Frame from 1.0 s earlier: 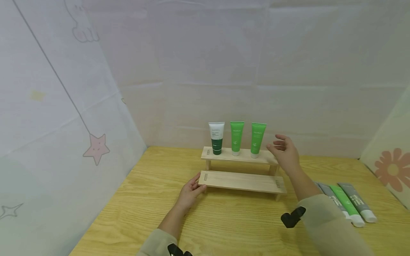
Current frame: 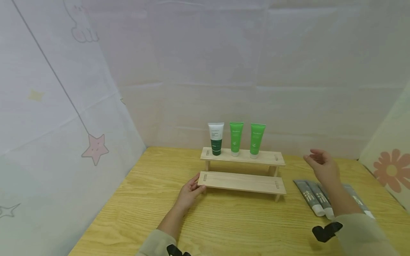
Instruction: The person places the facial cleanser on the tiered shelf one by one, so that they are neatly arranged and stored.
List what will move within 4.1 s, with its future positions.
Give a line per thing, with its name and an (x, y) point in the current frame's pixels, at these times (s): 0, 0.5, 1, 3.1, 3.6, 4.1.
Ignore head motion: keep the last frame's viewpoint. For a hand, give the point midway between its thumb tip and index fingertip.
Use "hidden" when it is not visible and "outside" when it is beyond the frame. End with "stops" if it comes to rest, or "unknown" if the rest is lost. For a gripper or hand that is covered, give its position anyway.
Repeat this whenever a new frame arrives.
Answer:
gray facial cleanser tube: (359, 201) (359, 201) (359, 201) hidden (357, 180) (347, 171)
right hand: (302, 154) (324, 162) (343, 173) unknown

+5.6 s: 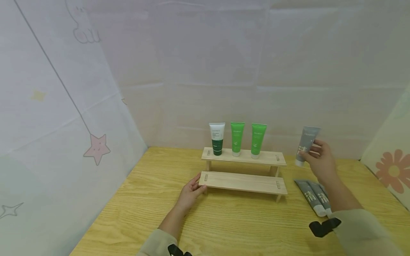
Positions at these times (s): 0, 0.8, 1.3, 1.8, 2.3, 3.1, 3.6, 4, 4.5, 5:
gray facial cleanser tube: (306, 145) (286, 140) (278, 140) stops
right hand: (301, 146) (282, 139) (275, 139) (272, 140) (274, 140) (294, 148) (309, 157) (321, 165) (335, 177) (344, 188)

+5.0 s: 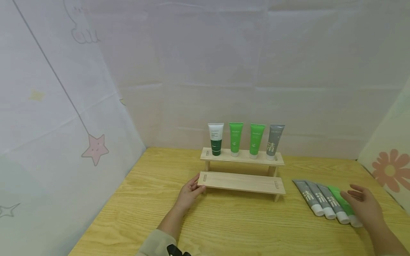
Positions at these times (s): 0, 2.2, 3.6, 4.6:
green facial cleanser tube: (343, 205) (347, 192) (314, 167) (279, 162)
right hand: (342, 187) (346, 187) (310, 165) (276, 159)

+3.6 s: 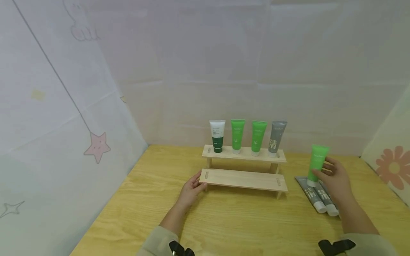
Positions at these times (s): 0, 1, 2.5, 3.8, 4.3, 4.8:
green facial cleanser tube: (316, 165) (282, 160) (234, 158) (216, 161) stops
right hand: (312, 163) (278, 157) (230, 157) (211, 160) (215, 159) (227, 160)

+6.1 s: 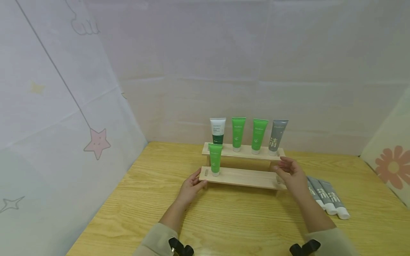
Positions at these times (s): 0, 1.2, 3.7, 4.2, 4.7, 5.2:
gray facial cleanser tube: (334, 199) (334, 199) hidden (341, 185) (339, 178) (327, 171)
right hand: (272, 162) (326, 178) unknown

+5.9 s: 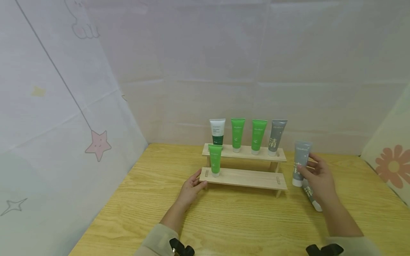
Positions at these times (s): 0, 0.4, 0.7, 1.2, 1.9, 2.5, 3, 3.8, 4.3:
gray facial cleanser tube: (300, 164) (288, 162) (280, 161) (266, 159) (248, 158) (238, 160) (235, 161) stops
right hand: (298, 158) (286, 158) (277, 157) (263, 156) (246, 155) (235, 157) (231, 158) (237, 160) (251, 161)

